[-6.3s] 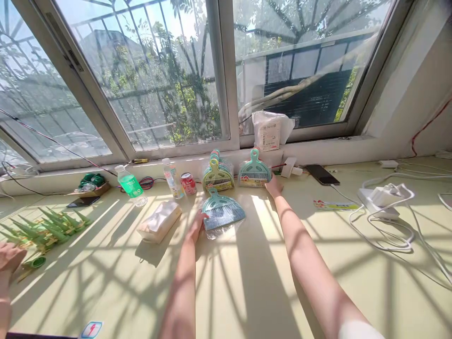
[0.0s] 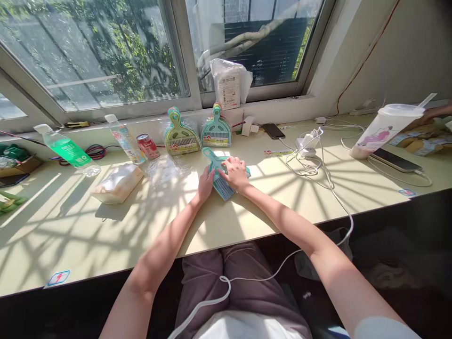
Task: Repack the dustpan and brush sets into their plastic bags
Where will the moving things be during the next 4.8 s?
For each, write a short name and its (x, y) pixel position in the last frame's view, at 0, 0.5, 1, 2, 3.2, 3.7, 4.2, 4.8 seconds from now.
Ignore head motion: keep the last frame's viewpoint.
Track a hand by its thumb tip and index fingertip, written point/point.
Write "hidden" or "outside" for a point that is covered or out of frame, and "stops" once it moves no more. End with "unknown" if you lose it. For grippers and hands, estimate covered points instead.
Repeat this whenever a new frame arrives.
teal dustpan: (223, 177) (223, 184) (224, 182) (226, 179) (235, 179) (227, 179) (196, 158) (207, 165)
teal brush with blue bristles: (225, 180) (232, 178) (247, 177) (248, 167) (236, 180) (229, 181) (198, 159) (209, 166)
colorful label card: (278, 153) (278, 153) (278, 153) (278, 153) (278, 153) (278, 153) (260, 157) (240, 154)
right hand: (217, 168)/(220, 168) (226, 165)/(231, 168) (227, 158)/(238, 167) (243, 161)/(244, 161) (221, 178)/(220, 178) (219, 161)/(221, 165) (245, 162)/(245, 165) (240, 143)/(236, 150)

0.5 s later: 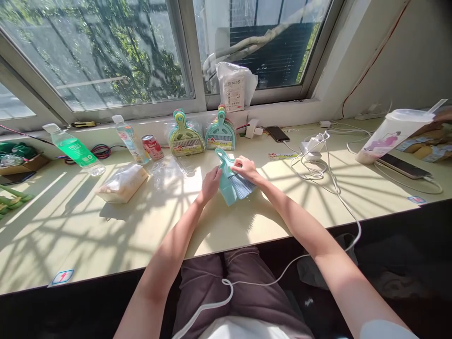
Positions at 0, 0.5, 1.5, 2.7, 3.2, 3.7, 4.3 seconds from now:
teal dustpan: (229, 186) (230, 185) (231, 181) (241, 181) (233, 181) (202, 160) (213, 167)
teal brush with blue bristles: (237, 180) (254, 180) (254, 169) (241, 183) (235, 183) (205, 161) (215, 168)
colorful label card: (282, 156) (282, 156) (282, 156) (282, 156) (282, 156) (265, 160) (246, 156)
right hand: (231, 167)/(237, 170) (234, 160)/(244, 170) (248, 163)/(250, 164) (226, 180)/(225, 180) (225, 163)/(227, 167) (251, 164)/(250, 168) (246, 145)/(242, 152)

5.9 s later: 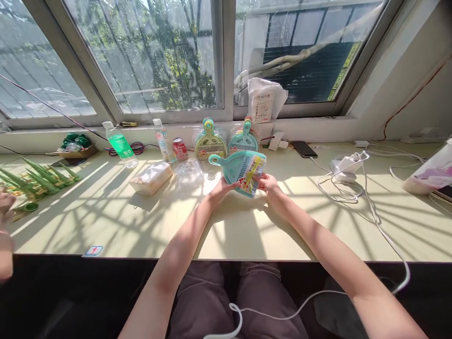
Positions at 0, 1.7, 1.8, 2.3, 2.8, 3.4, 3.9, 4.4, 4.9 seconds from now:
teal dustpan: (240, 170) (245, 178) (244, 178) (245, 176) (240, 179) (245, 169) (248, 165) stops
clear plastic bag: (188, 175) (200, 175) (199, 171) (209, 165) (217, 166) (227, 156) (242, 160) (242, 163) (248, 163)
colorful label card: (252, 175) (252, 180) (252, 180) (251, 179) (244, 181) (248, 175) (253, 173) (251, 175) (252, 177)
left hand: (241, 178)/(240, 173) (213, 175)/(210, 178) (211, 173)/(209, 176) (215, 172)/(217, 173) (225, 174)/(227, 177) (237, 174)/(236, 170) (241, 172)/(240, 167) (244, 176)/(239, 170) (243, 178)/(240, 168)
right hand: (250, 178)/(252, 175) (253, 182)/(256, 177) (252, 182)/(255, 177) (248, 180)/(253, 177) (241, 183)/(246, 180) (244, 176)/(250, 175) (250, 174)/(256, 176) (250, 174)/(255, 174) (263, 165)/(267, 168)

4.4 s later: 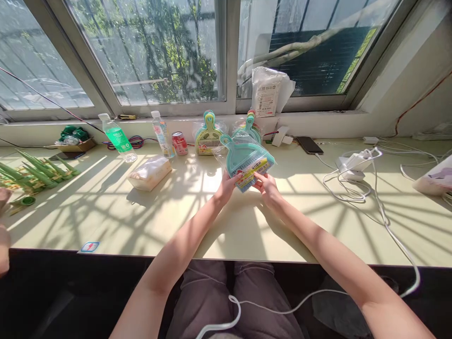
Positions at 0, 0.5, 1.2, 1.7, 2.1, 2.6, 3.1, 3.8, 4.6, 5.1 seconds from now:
teal dustpan: (248, 162) (251, 161) (253, 157) (253, 157) (253, 157) (250, 161) (250, 161) (250, 159) (232, 161) (241, 169)
teal brush with blue bristles: (249, 165) (252, 164) (253, 159) (254, 159) (254, 160) (251, 164) (251, 164) (250, 162) (232, 163) (241, 171)
clear plastic bag: (244, 158) (250, 158) (254, 157) (256, 158) (255, 160) (251, 165) (251, 166) (250, 165) (233, 167) (241, 175)
colorful label card: (254, 171) (254, 173) (256, 166) (255, 165) (255, 166) (252, 170) (252, 170) (251, 168) (233, 166) (240, 175)
left hand: (246, 172)/(241, 166) (245, 174)/(241, 164) (251, 176)/(253, 170) (244, 169)/(247, 166) (245, 170)/(249, 170) (245, 174)/(242, 170) (244, 174)/(239, 169) (243, 175)/(238, 169) (222, 169)/(223, 165) (233, 176)/(235, 175)
right hand: (252, 170)/(257, 170) (266, 161)/(270, 164) (254, 167)/(263, 166) (253, 167)/(263, 168) (254, 168)/(263, 169) (252, 171)/(259, 170) (252, 172)/(258, 171) (252, 172)/(257, 171) (253, 177)/(249, 163) (256, 169)/(258, 173)

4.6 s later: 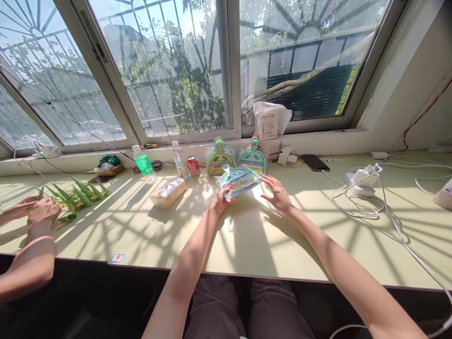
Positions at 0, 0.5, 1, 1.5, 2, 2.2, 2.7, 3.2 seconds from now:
teal dustpan: (240, 180) (248, 187) (254, 188) (251, 178) (223, 169) (218, 163) stops
teal brush with blue bristles: (241, 181) (249, 189) (255, 190) (251, 180) (223, 170) (218, 164) stops
clear plastic bag: (242, 185) (249, 192) (254, 192) (251, 182) (223, 170) (218, 164) stops
colorful label card: (242, 184) (249, 193) (256, 195) (252, 188) (221, 175) (216, 169) (219, 168) (221, 168)
teal dustpan: (253, 158) (253, 158) (253, 158) (253, 158) (253, 158) (253, 158) (253, 158) (242, 152)
left hand: (232, 187)/(232, 183) (242, 193)/(244, 192) (246, 191)/(246, 191) (243, 191)/(238, 188) (216, 175)/(212, 178) (211, 171)/(206, 173) (212, 169)/(206, 167) (220, 169)/(214, 165)
right hand: (261, 194)/(256, 181) (263, 186)/(265, 190) (263, 189)/(266, 187) (264, 189)/(269, 184) (237, 176)/(239, 173) (233, 171)/(233, 169) (234, 165)/(236, 164) (263, 164)/(267, 165)

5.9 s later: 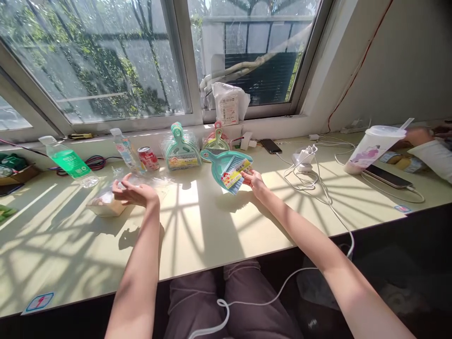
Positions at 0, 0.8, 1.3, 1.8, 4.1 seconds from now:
teal dustpan: (227, 169) (211, 179) (226, 191) (209, 190) (230, 197)
teal brush with blue bristles: (230, 171) (214, 183) (227, 196) (260, 178) (226, 202)
colorful label card: (237, 173) (287, 171) stops
right hand: (238, 172)/(242, 169) (256, 158)/(251, 170) (224, 183)/(225, 184) (251, 158)/(250, 170) (219, 190)/(223, 191)

